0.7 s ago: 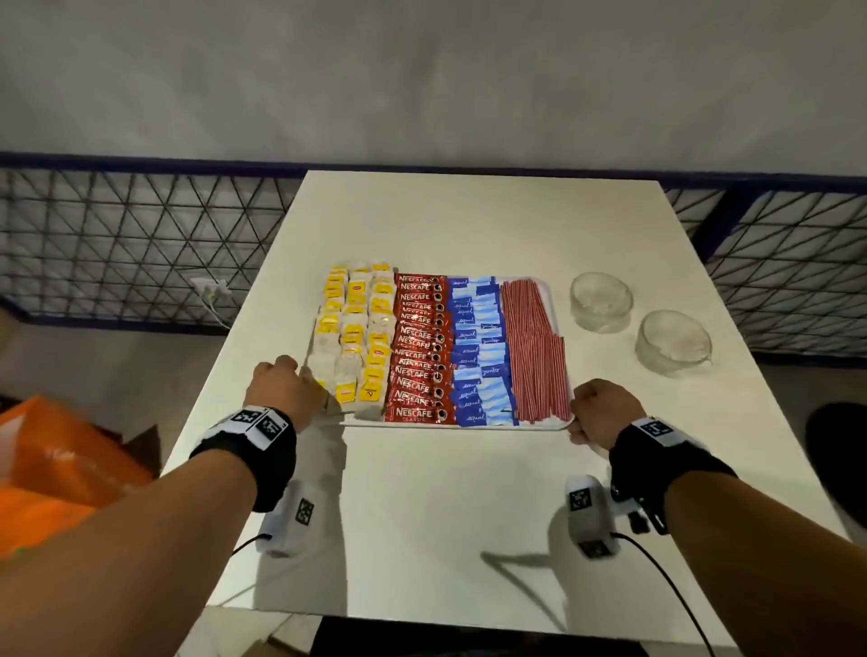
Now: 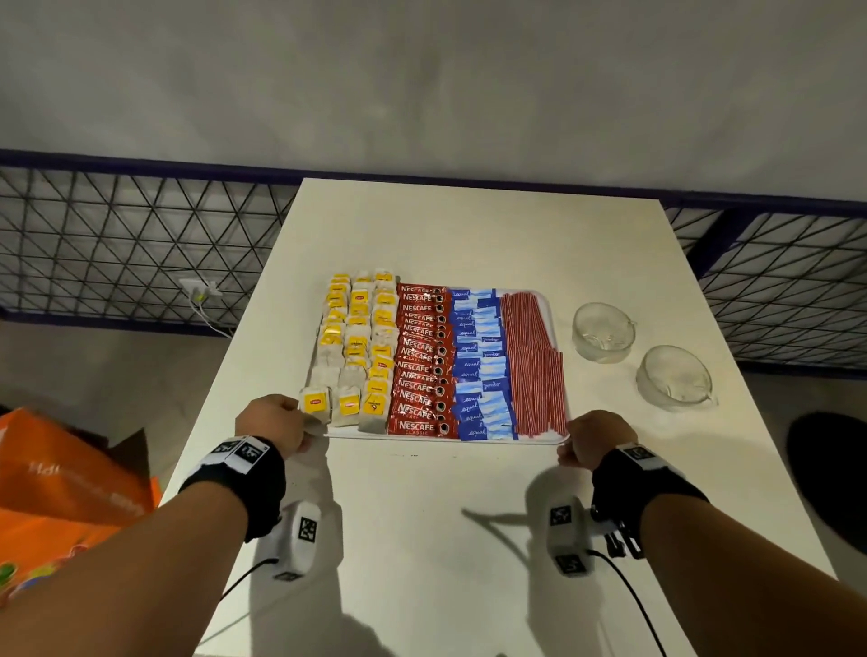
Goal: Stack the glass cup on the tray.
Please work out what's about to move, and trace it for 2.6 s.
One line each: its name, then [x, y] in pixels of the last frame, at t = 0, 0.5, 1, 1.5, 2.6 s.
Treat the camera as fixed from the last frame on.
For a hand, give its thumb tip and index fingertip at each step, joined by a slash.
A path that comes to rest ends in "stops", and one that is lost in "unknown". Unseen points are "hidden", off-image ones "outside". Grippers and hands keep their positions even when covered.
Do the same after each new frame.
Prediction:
white tray of tea bags, sachets and stirrers: [436, 360] [443, 309] [444, 295] stops
clear glass cup: [603, 332] [603, 332] [603, 332] [600, 331] [589, 279]
clear glass cup: [675, 378] [675, 378] [675, 378] [675, 378] [609, 322]
left hand: [306, 422]/[308, 413] [334, 367]/[327, 350] [354, 314]/[349, 309] [605, 343]/[585, 303] [580, 300]/[595, 251]
right hand: [553, 413]/[564, 421] [562, 375]/[557, 372] [551, 353]/[554, 368] [654, 387]/[710, 336] [598, 338]/[620, 303]

